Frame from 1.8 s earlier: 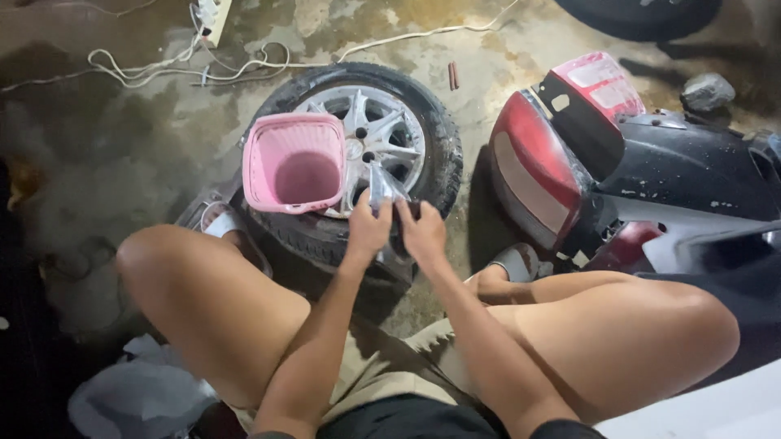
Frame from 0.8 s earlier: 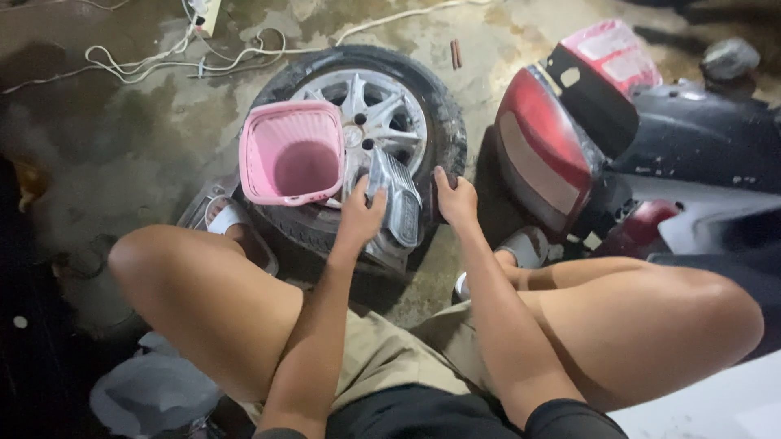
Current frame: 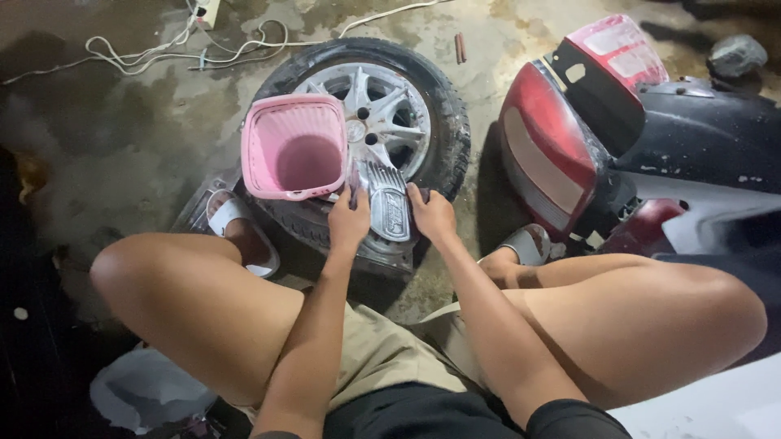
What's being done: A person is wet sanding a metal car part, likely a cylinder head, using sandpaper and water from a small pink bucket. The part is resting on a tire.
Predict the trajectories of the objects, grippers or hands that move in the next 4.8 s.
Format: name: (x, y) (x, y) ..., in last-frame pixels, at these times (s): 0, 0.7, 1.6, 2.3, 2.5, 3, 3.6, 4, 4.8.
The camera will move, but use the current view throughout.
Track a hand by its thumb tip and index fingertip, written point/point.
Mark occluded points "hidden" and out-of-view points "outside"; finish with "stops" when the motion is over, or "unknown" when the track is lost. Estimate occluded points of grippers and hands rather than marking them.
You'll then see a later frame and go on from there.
folded dark red sandpaper: (419, 201) (418, 209) (416, 214) (410, 221) (413, 210) (412, 219) (413, 210) (414, 183) (413, 177)
right hand: (409, 185)/(420, 208) (411, 193)/(425, 216) (411, 198)/(421, 220) (407, 199)/(417, 222) (404, 195)/(417, 214) (407, 198)/(418, 219) (401, 195)/(415, 213) (402, 169)/(418, 188) (408, 164)/(419, 177)

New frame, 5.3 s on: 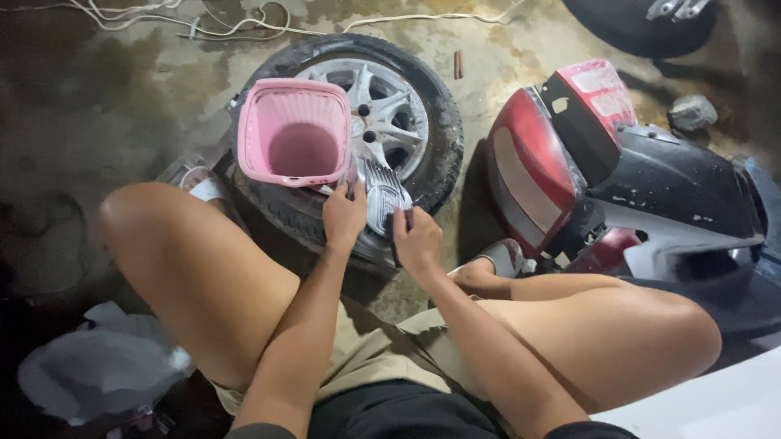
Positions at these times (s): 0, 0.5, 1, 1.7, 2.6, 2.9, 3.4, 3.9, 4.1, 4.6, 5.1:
folded dark red sandpaper: (399, 227) (398, 232) (397, 235) (400, 222) (405, 225) (413, 206) (421, 201) (422, 205) (420, 215) (418, 218) (421, 212)
left hand: (360, 181)/(346, 184) (365, 182)/(349, 179) (365, 178)/(349, 177) (366, 178)/(350, 176) (370, 182)/(353, 176) (372, 183)/(355, 175) (375, 188)/(360, 176) (373, 185)/(356, 177) stops
right hand: (397, 208)/(406, 229) (397, 214)/(406, 234) (387, 227)/(401, 233) (391, 226)/(395, 224) (399, 231)/(404, 230) (399, 209)/(405, 207) (403, 203)/(412, 201) (405, 205)/(413, 207) (405, 215)/(413, 216) (399, 211)/(407, 212) (405, 206)/(413, 208)

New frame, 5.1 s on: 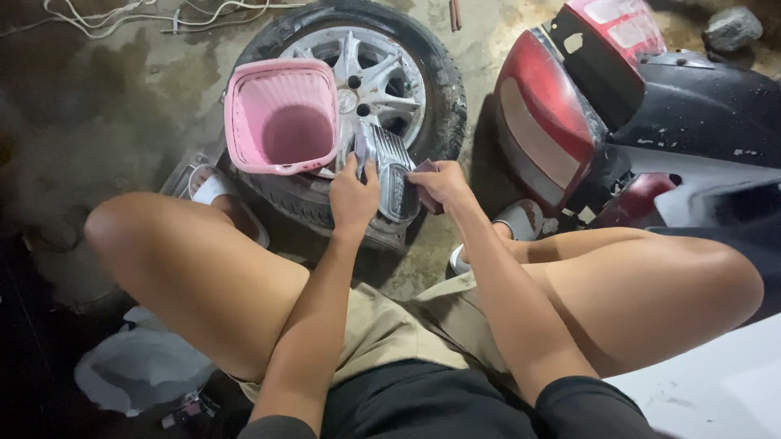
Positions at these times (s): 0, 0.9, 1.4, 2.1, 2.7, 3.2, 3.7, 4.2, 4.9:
folded dark red sandpaper: (427, 183) (421, 203) (419, 201) (412, 199) (412, 200) (411, 199) (411, 199) (408, 198) (415, 189)
right hand: (409, 178)/(418, 180) (400, 206)/(410, 201) (396, 209)/(405, 201) (395, 206)/(402, 199) (400, 206)/(401, 202) (393, 205)/(398, 201) (391, 204)/(397, 200) (390, 205)/(397, 201) (397, 183)/(407, 181)

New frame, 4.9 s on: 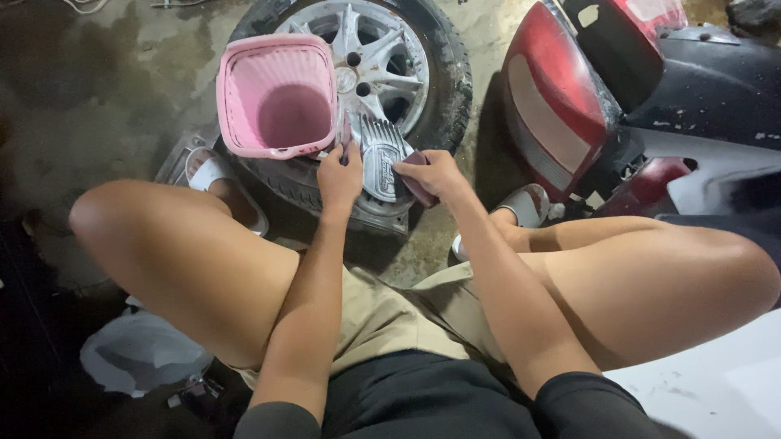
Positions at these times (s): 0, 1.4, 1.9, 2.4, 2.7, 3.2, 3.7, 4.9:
folded dark red sandpaper: (416, 174) (404, 184) (405, 176) (401, 184) (407, 184) (407, 188) (407, 187) (414, 166)
right hand: (397, 169)/(408, 166) (396, 185)/(403, 187) (395, 181)/(400, 178) (391, 191)/(392, 182) (389, 185)/(398, 184) (391, 192)/(398, 186) (387, 194)/(394, 188) (403, 146)/(405, 168)

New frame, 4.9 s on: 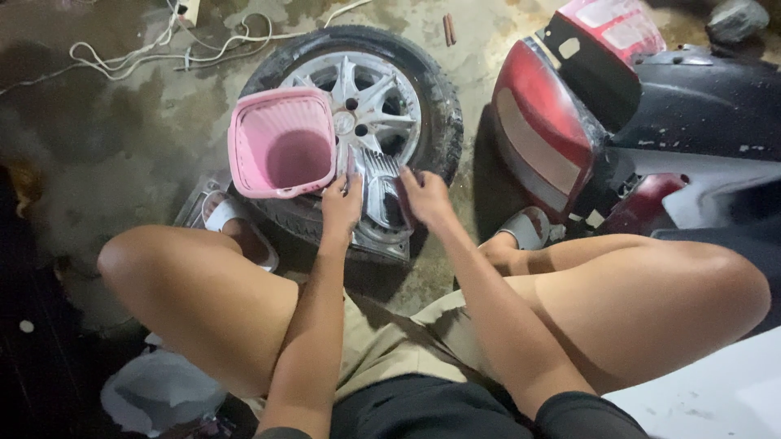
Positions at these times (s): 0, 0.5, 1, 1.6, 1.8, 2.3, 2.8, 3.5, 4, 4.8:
silver finned metal engine cover: (379, 201) (386, 197) (386, 194) (380, 194) (379, 192) (398, 190) (397, 195) (392, 182) (391, 186) (397, 180)
folded dark red sandpaper: (409, 195) (402, 170) (409, 163) (417, 200) (421, 214) (441, 184) (452, 195) (430, 192) (425, 192) (422, 160)
left hand: (359, 168)/(349, 170) (375, 173)/(358, 167) (377, 174)/(361, 165) (353, 166)/(353, 165) (349, 162)/(346, 162) (364, 164)/(366, 163) (363, 171)/(361, 179) (376, 154)/(372, 147) (388, 169)/(373, 154) (402, 171)/(394, 154)
right hand: (397, 177)/(400, 197) (391, 156)/(405, 180) (398, 150)/(410, 170) (413, 177)/(420, 198) (420, 186)/(431, 204) (449, 156)/(450, 177) (455, 172)/(452, 191) (417, 162)/(419, 191) (424, 168)/(424, 191) (421, 141)/(425, 170)

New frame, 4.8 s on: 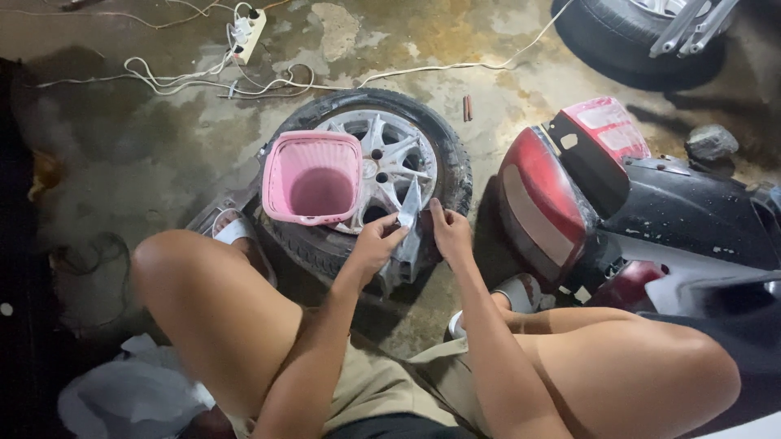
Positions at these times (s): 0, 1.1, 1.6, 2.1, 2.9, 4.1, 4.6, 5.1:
silver finned metal engine cover: (408, 234) (434, 240) (428, 241) (413, 238) (398, 233) (402, 232) stops
folded dark red sandpaper: (432, 219) (450, 211) (434, 219) (418, 222) hidden (424, 214) (427, 213) hidden
left hand: (415, 227)/(409, 210) (433, 248)/(434, 229) (423, 239)/(421, 224) (412, 225)/(414, 218) (378, 204)/(381, 201) (381, 198)/(390, 200) (384, 198)/(389, 205) (414, 223)/(397, 204)
right hand: (434, 202)/(433, 229) (465, 196)/(454, 222) (454, 195)/(439, 227) (433, 199)/(428, 236) (454, 193)/(437, 216) (431, 198)/(424, 219) (436, 198)/(430, 222) (444, 191)/(431, 218)

